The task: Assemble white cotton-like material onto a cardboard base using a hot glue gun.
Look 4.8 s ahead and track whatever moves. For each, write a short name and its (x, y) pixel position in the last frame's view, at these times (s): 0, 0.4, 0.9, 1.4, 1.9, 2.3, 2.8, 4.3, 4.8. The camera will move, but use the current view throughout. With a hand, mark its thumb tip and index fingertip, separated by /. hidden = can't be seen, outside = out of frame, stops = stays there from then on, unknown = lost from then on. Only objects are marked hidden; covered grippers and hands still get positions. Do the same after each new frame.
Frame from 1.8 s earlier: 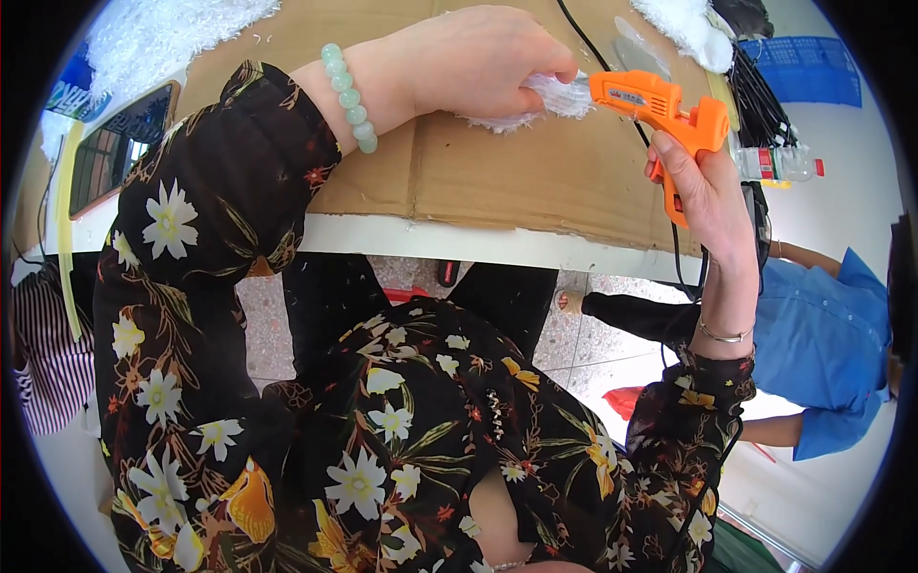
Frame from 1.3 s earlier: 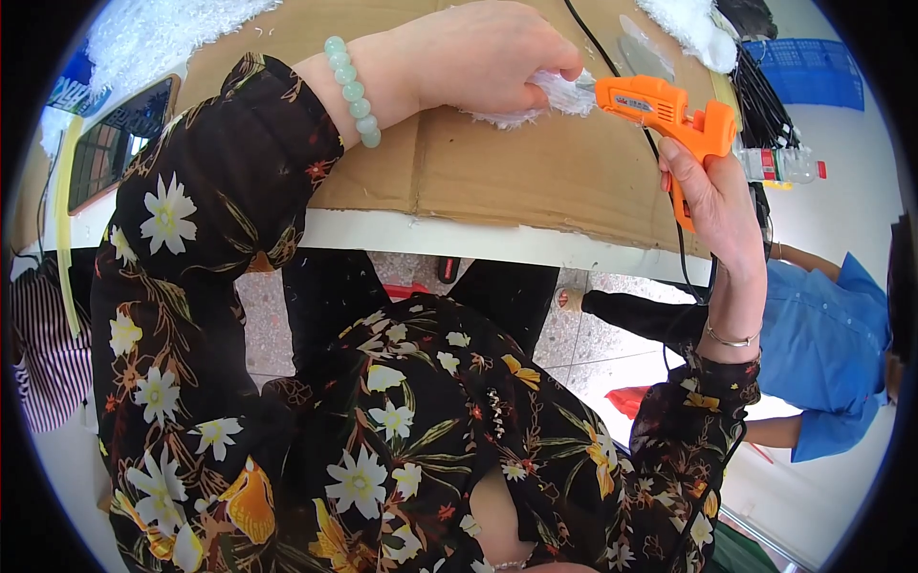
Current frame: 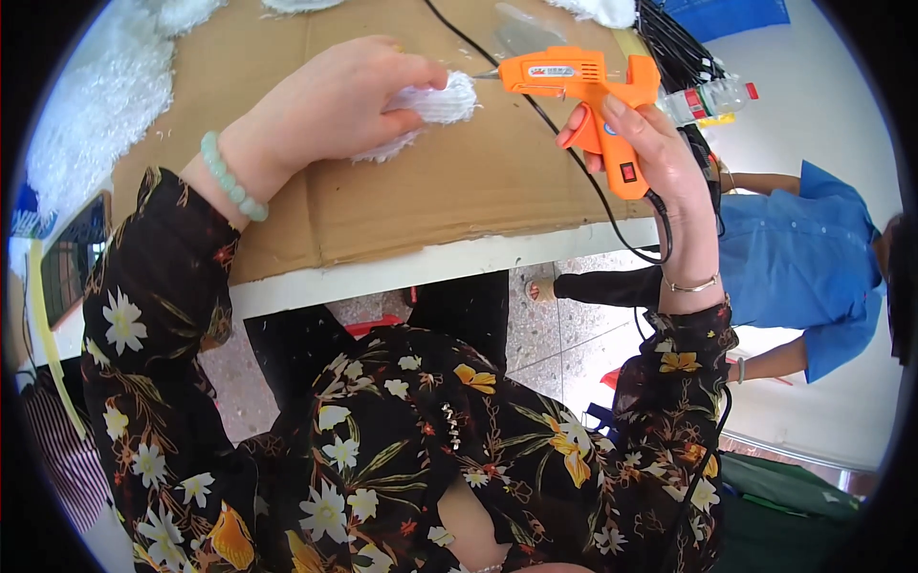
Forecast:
orange hot glue gun: (595, 86) (613, 87) (569, 99) (542, 95) (528, 74) (579, 114) (607, 91) (624, 113) (648, 92)
white fluffy fabric cutout: (416, 109) (423, 109) (417, 114) (404, 110) (381, 99) (427, 100) (416, 79) (402, 82) (334, 86)
left hand: (408, 112)/(432, 84) (411, 112)/(434, 83) (415, 110)/(433, 84) (391, 116)/(420, 84) (377, 104)/(413, 71) (421, 108)/(449, 79) (418, 97)/(458, 48) (422, 95)/(467, 53) (532, 138)/(539, 100)
right hand: (606, 96)/(572, 120) (618, 118)/(578, 114) (573, 130)/(558, 133) (532, 129)/(542, 146) (520, 128)/(534, 125) (569, 154)/(582, 166) (613, 107)/(576, 120) (629, 130)/(590, 130) (650, 115)/(616, 75)

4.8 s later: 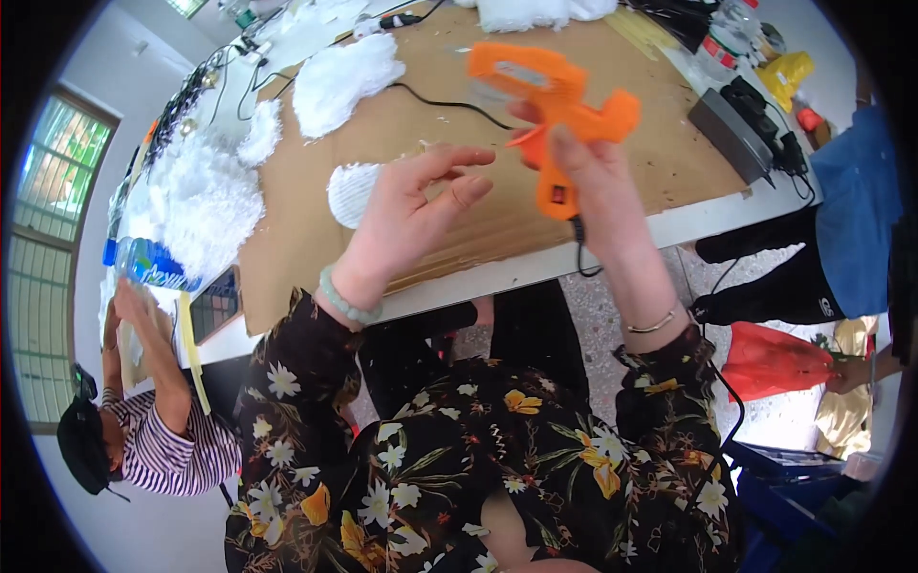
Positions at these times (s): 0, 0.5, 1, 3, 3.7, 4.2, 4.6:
orange hot glue gun: (556, 100) (507, 83) (463, 66) (429, 58) (440, 51) (463, 48) (477, 46)
long translucent glue stick: hidden hidden hidden (605, 59) (573, 79) (585, 95) (599, 97)
left hand: (483, 193)/(484, 159) (519, 159)/(522, 137) (460, 133)/(470, 120) (430, 110)/(456, 99) (437, 108)/(460, 97) (456, 112)/(475, 93) (468, 118)/(485, 100)
right hand: (557, 124)/(529, 102) (508, 104)/(477, 87) (642, 41)/(644, 32) (661, 103)/(661, 108) (627, 110)/(638, 100) (616, 118)/(619, 150) (617, 121)/(617, 147)

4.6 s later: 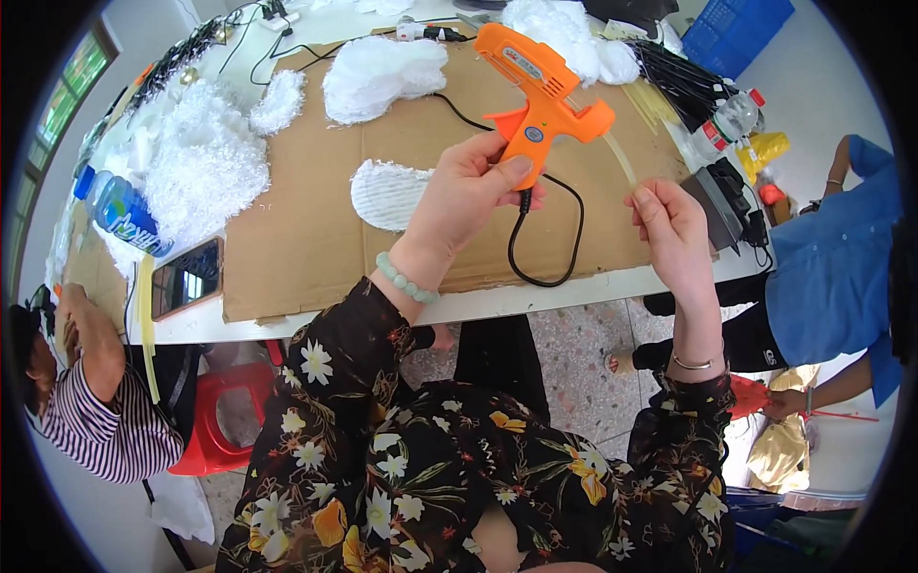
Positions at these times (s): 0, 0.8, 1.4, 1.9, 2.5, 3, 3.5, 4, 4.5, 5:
orange hot glue gun: (546, 96) (516, 88) (626, 143) (580, 187) (557, 175) (555, 171) (558, 175) (564, 182) (561, 187) (559, 190)
white fluffy fabric cutout: (392, 195) (392, 195) (392, 195) (436, 207) (435, 208) (441, 207) (439, 212) (433, 217) stops
long translucent glue stick: (627, 166) (674, 130) (730, 222) (728, 193) (729, 180) (730, 173) (727, 163) (729, 164) (725, 166) (720, 167)
left hand: (523, 157)/(534, 144) (520, 143)/(534, 136) (563, 240)/(560, 233) (471, 165)/(477, 156) (467, 155)/(475, 155) (473, 157)/(472, 156) (474, 159)/(472, 161) (473, 169)/(470, 169) (464, 179)/(465, 178) (466, 182)/(463, 179)
right hand: (638, 190)/(629, 209) (600, 210)/(599, 181) (639, 164)/(594, 157) (590, 200)/(567, 213) (561, 194)/(550, 204) (557, 191)/(551, 205) (560, 200)/(563, 211) (564, 209)/(569, 210) (565, 217)/(568, 212) (563, 219)/(569, 213)

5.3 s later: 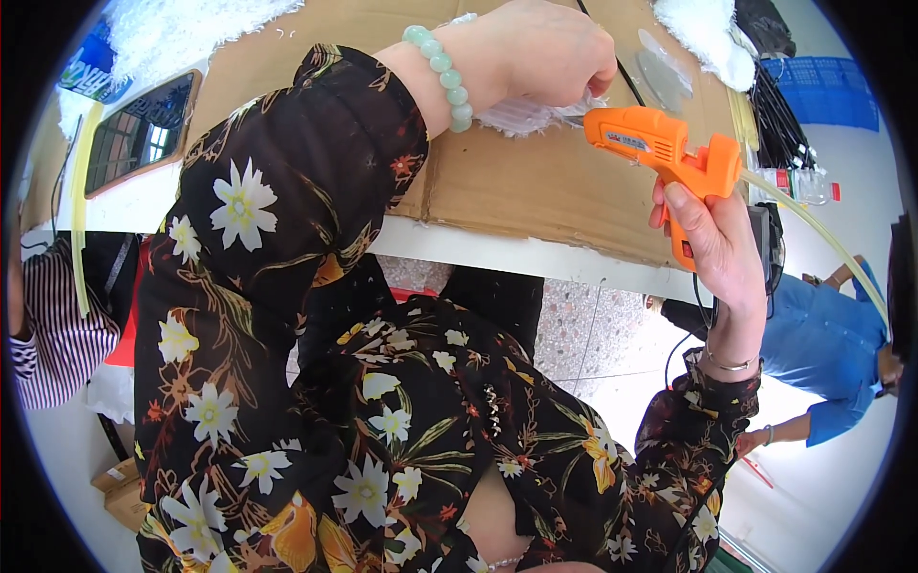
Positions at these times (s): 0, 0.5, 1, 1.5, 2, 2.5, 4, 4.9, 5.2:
orange hot glue gun: (670, 152) (671, 142) (657, 132) (679, 146) (744, 167) (727, 176) (706, 174) (705, 167) (704, 166)
white fluffy fabric cutout: (532, 113) (526, 109) (525, 108) (533, 107) (542, 91) (517, 99) (540, 79) (489, 76) (481, 74)
long translucent glue stick: (835, 244) (835, 243) (826, 227) (840, 241) (799, 271) (756, 267) (752, 276) (754, 264) (754, 264)
left hand: (579, 87)/(573, 81) (574, 81)/(578, 81) (580, 73)/(586, 78) (575, 79)/(583, 79) (584, 54)/(594, 61) (567, 75)/(585, 92) (539, 81)/(543, 79) (535, 60)/(530, 45) (524, 50)/(535, 45)
right hand: (671, 186)/(662, 180) (672, 176)/(659, 171) (658, 167)/(646, 168) (682, 181)/(670, 173) (755, 200)/(713, 193) (739, 199)/(705, 191) (715, 192)/(677, 182) (710, 185)/(671, 178) unknown

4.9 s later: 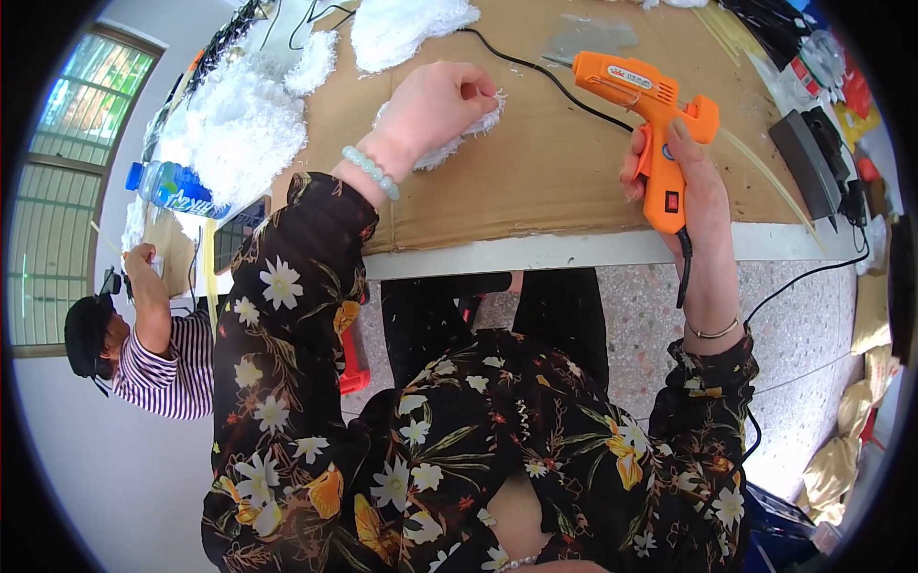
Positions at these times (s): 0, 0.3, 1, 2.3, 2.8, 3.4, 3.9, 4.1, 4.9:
orange hot glue gun: (658, 106) (659, 105) (659, 104) (518, 78) (518, 90) (519, 79) (530, 79) (544, 81) (606, 88)
white fluffy fabric cutout: (456, 136) (449, 137) (462, 110) (449, 134) (455, 140) (454, 139) (476, 135) (484, 144) (495, 147)
long translucent glue stick: (775, 180) (775, 180) (776, 178) (726, 137) (716, 134) (718, 115) (719, 114) (728, 128) (756, 169)
left hand: (484, 103)/(478, 92) (471, 101)/(479, 90) (460, 119)/(455, 105) (466, 195)/(471, 183) (458, 183)/(461, 172) (447, 182)/(458, 169) (467, 164)/(468, 156) (479, 159)/(482, 138) (499, 169)/(503, 124)

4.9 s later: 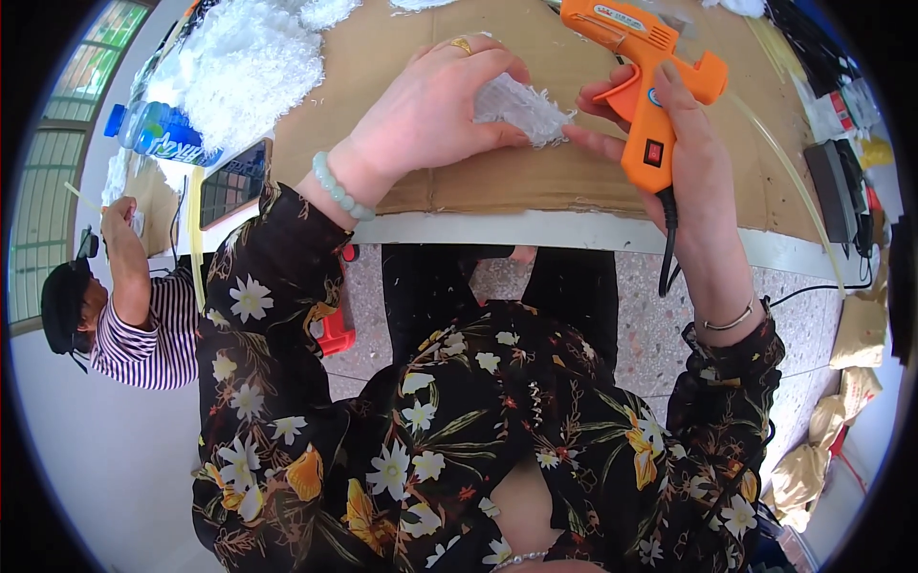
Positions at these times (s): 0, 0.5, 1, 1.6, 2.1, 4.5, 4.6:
orange hot glue gun: (653, 60) (706, 84) (727, 103) (725, 104) (731, 96) (576, 59) (575, 60)
white fluffy fabric cutout: (514, 106) (528, 95) (512, 82) (483, 89) (465, 87) (521, 95) (522, 95)
long translucent glue stick: (800, 186) (811, 224) (817, 245) (814, 241) (828, 238) (851, 135) (850, 135)
left hand: (516, 131)/(523, 81) (515, 102)/(532, 54) (526, 78)/(538, 44) (536, 76)/(528, 31) outside (470, 38)/(485, 26) (470, 38)/(486, 26)
right hand: (669, 70)/(617, 69) (722, 96)/(672, 87) (746, 125)/(703, 112) (739, 125)/(699, 114) (748, 127)/(698, 109) (579, 82)/(578, 102) (578, 83)/(578, 104)

